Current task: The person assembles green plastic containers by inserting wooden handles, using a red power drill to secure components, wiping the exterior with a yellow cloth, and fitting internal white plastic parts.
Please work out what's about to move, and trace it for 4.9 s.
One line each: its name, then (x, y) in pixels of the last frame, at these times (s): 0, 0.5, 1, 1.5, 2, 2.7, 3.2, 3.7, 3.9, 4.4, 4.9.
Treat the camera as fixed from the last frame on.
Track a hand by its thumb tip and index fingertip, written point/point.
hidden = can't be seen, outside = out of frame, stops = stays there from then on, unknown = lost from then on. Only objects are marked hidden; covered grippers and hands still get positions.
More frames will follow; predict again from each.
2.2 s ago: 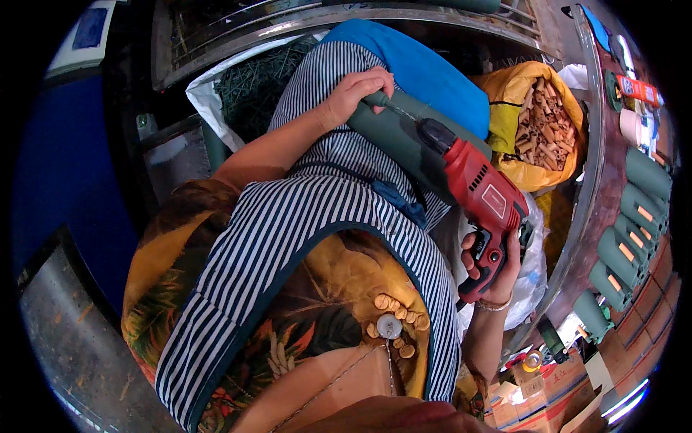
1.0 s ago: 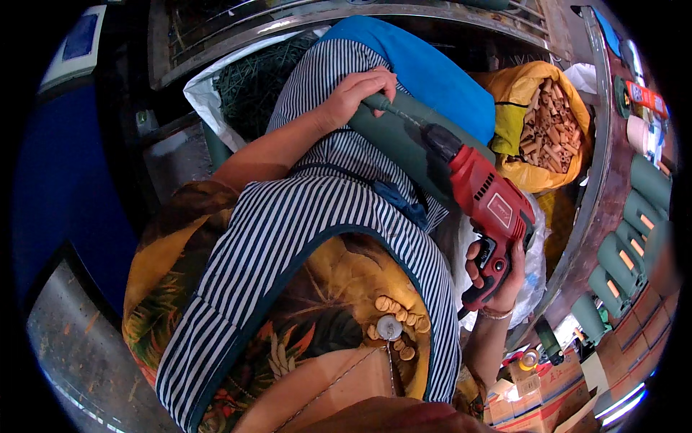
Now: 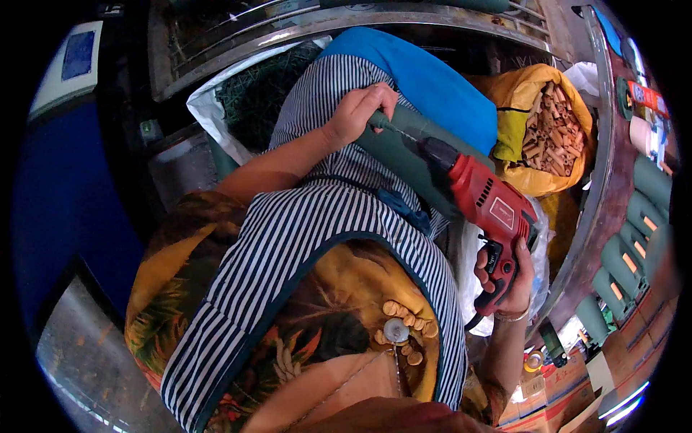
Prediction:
green plastic jug body: (416, 158) (414, 158) (410, 162) (415, 168) (432, 102) (435, 102) (454, 99) (482, 112) (495, 128) (504, 147) (467, 106)
red power drill: (490, 202) (488, 197) (480, 190) (480, 226) (546, 207) (549, 156) (548, 167) (547, 178) stops
wooden handle: hidden hidden hidden hidden hidden hidden hidden (447, 102) (447, 94) (446, 74) (445, 58)
left hand: (382, 88)/(386, 118) (380, 89)/(386, 115) (382, 92)/(388, 118) (389, 94)/(395, 119) (379, 36)/(378, 56) (386, 86)/(385, 76) (406, 24)/(414, 37) (446, 62)/(457, 62) (442, 65)/(457, 64) (459, 94)/(468, 74) (439, 68)/(439, 47)
right hand: (526, 236)/(492, 230) (524, 234)/(491, 226) (516, 223)/(482, 216) (505, 265)/(481, 248) (536, 231)/(528, 208) (530, 152)/(537, 154) (566, 137)/(568, 137) (450, 117)/(456, 90) (431, 119)/(442, 102) (444, 106)/(447, 100) (507, 248)/(507, 247)

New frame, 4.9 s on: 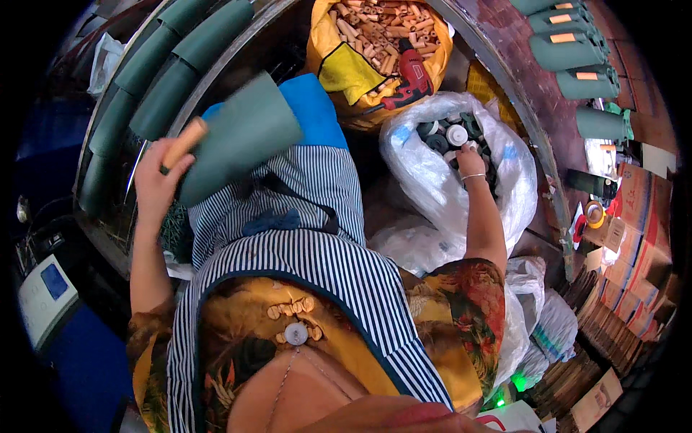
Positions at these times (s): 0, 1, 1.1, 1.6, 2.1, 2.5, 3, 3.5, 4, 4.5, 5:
green plastic jug body: (238, 139) (207, 82) (206, 83) (176, 82) (198, 55) (214, 133) (213, 134) (184, 177) (200, 195) (214, 156) (195, 208)
wooden handle: (185, 143) (184, 124) (183, 125) (171, 131) (145, 126) (162, 137) (164, 134) (138, 180) (145, 136) (226, 182) (139, 157)
green and white stopper lid: hidden (250, 87) (247, 87) (237, 70) hidden hidden hidden hidden hidden hidden hidden
round green base cap: hidden hidden hidden hidden hidden hidden (427, 302) (252, 112) (277, 152) (278, 118) (262, 170)
left hand: (186, 154)/(177, 142) (195, 111)/(216, 106) (199, 112)/(217, 107) (192, 112)/(203, 103) (176, 124)/(172, 115) (158, 158)/(151, 142) (161, 167)/(151, 152) (138, 211)/(136, 184) (143, 149)/(161, 146) (184, 221)/(171, 200) (139, 163)/(152, 156)
right hand: (462, 158)/(462, 157) (284, 102)/(230, 84) (286, 94)/(229, 87) (201, 147)/(236, 47) (288, 130)/(269, 137) (430, 283)/(433, 274) (428, 291)/(437, 277) (263, 139)/(256, 97) (281, 241)/(259, 168) (318, 91)/(288, 91) (264, 260)/(239, 191)

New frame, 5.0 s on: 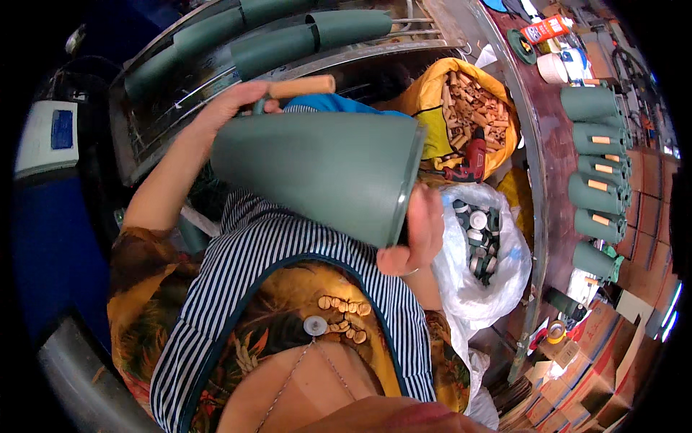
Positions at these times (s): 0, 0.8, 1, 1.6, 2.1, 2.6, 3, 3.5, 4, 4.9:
green plastic jug body: (322, 171) (350, 165) (420, 70) (578, 199) hidden hidden hidden hidden hidden hidden
wooden handle: (302, 87) (363, 212) (480, 205) (583, 200) hidden hidden hidden hidden hidden hidden
green plastic jug body: hidden hidden hidden hidden hidden hidden hidden (171, 222) (171, 222) (180, 245)
left hand: (267, 87)/(279, 92) (328, 200)/(352, 193) (421, 156)/(459, 153) (295, 130)/(300, 118) (306, 125)/(312, 115) (311, 124)/(318, 117) (317, 119)/(322, 114) (177, 181)/(172, 173) (223, 280)/(223, 281) (217, 279)/(220, 277)
right hand: (389, 253)/(405, 192) (416, 155)/(402, 148) (441, 170)/(451, 158) (594, 201)/(586, 201) (495, 213)/(495, 207) (336, 311)/(343, 295) (339, 307)/(345, 291) (444, 195)/(450, 178) (458, 161)/(465, 147) (472, 167)/(478, 162)

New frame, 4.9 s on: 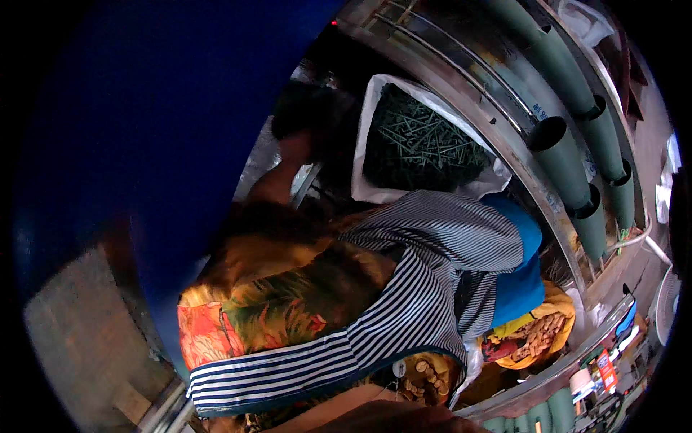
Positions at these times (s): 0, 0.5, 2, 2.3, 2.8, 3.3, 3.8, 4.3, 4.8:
green plastic jug body: (303, 108) (325, 117) (477, 77) (482, 92) (480, 99) (471, 96) (479, 93) stops
green plastic jug body: (621, 195) (621, 195) (621, 195) (621, 195) (621, 195) (620, 195) (624, 306) (591, 343) (603, 229)
left hand: (280, 155)/(282, 156) (275, 119)/(284, 115) (459, 44)/(459, 34) (471, 62)/(474, 54) (464, 68)/(469, 62) (449, 67)/(454, 60) (463, 59)/(462, 43) (573, 193)/(583, 183) (613, 199)/(611, 187)
right hand: (485, 349)/(490, 349) (505, 256)/(519, 241) (509, 226)/(532, 221) (505, 255)/(517, 249) (596, 232)/(600, 236) (623, 223)/(623, 227) (619, 314)/(622, 318) (576, 314)/(585, 313) (534, 298)/(544, 293)

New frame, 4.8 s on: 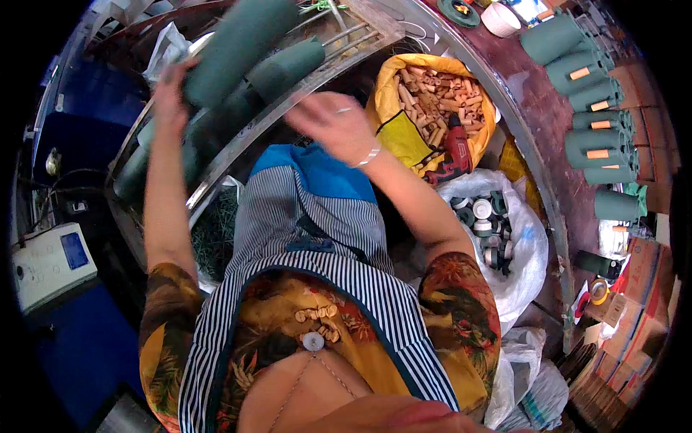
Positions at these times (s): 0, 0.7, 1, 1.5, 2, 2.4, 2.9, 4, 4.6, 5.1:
green plastic jug body: (240, 45) (148, 116) (177, 84) (204, 104) (266, 169) (317, 139) (292, 194) (327, 241) (312, 248) (292, 261)
yellow cloth with gray backing: (403, 139) (398, 102) (200, 95) (255, 143) (308, 92) (425, 147) (381, 109) stops
left hand: (182, 63)/(188, 59) (119, 144)/(106, 139) (184, 147)/(157, 139) (158, 155)/(162, 150) (186, 176)/(187, 158) (261, 199)/(255, 188) (239, 180)/(238, 170) (281, 214)/(281, 201) (271, 213)/(277, 204) (263, 235)/(265, 221)
right hand: (321, 123)/(309, 111) (404, 101)/(409, 98) (195, 125)/(174, 103) (231, 131)/(219, 125) (302, 119)/(291, 102) (437, 140)/(423, 141) (449, 146)/(456, 147) (364, 116)/(368, 115) (285, 155)/(278, 146) (219, 160)/(212, 155)

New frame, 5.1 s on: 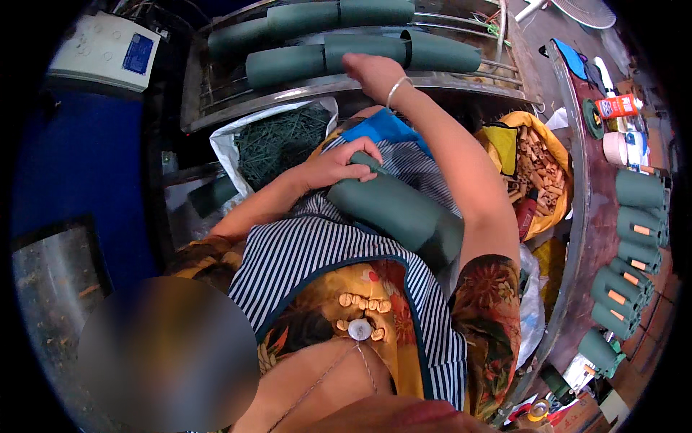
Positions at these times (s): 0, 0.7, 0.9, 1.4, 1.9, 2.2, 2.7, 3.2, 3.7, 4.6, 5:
red power drill: (526, 215) (526, 215) (526, 215) (526, 215) (523, 216) (508, 227) (530, 206) (467, 219) (467, 219) (467, 221) (456, 217)
green plastic jug body: (396, 216) (386, 215) (394, 216) (389, 122) (404, 153) (399, 181) (409, 192) (389, 195) (389, 196) (394, 200) (392, 205)
left hand: (370, 174)/(377, 164) (371, 178)/(378, 167) (368, 167)/(376, 157) (329, 83)/(341, 93) (361, 100)/(367, 102) (368, 141)/(370, 128) (371, 130)/(378, 143) (363, 138)/(371, 154) (365, 140)/(374, 156) (364, 150)/(372, 165) (366, 152)/(375, 168)
right hand: (358, 82)/(355, 74) (325, 95)/(318, 77) (415, 90)/(413, 75) (486, 192)/(481, 199) (517, 225)/(511, 222) (503, 246)/(495, 239) (532, 262)/(512, 238) (492, 249)/(469, 244) (493, 246)/(470, 244) (493, 236)/(468, 242) (484, 231)/(461, 238)

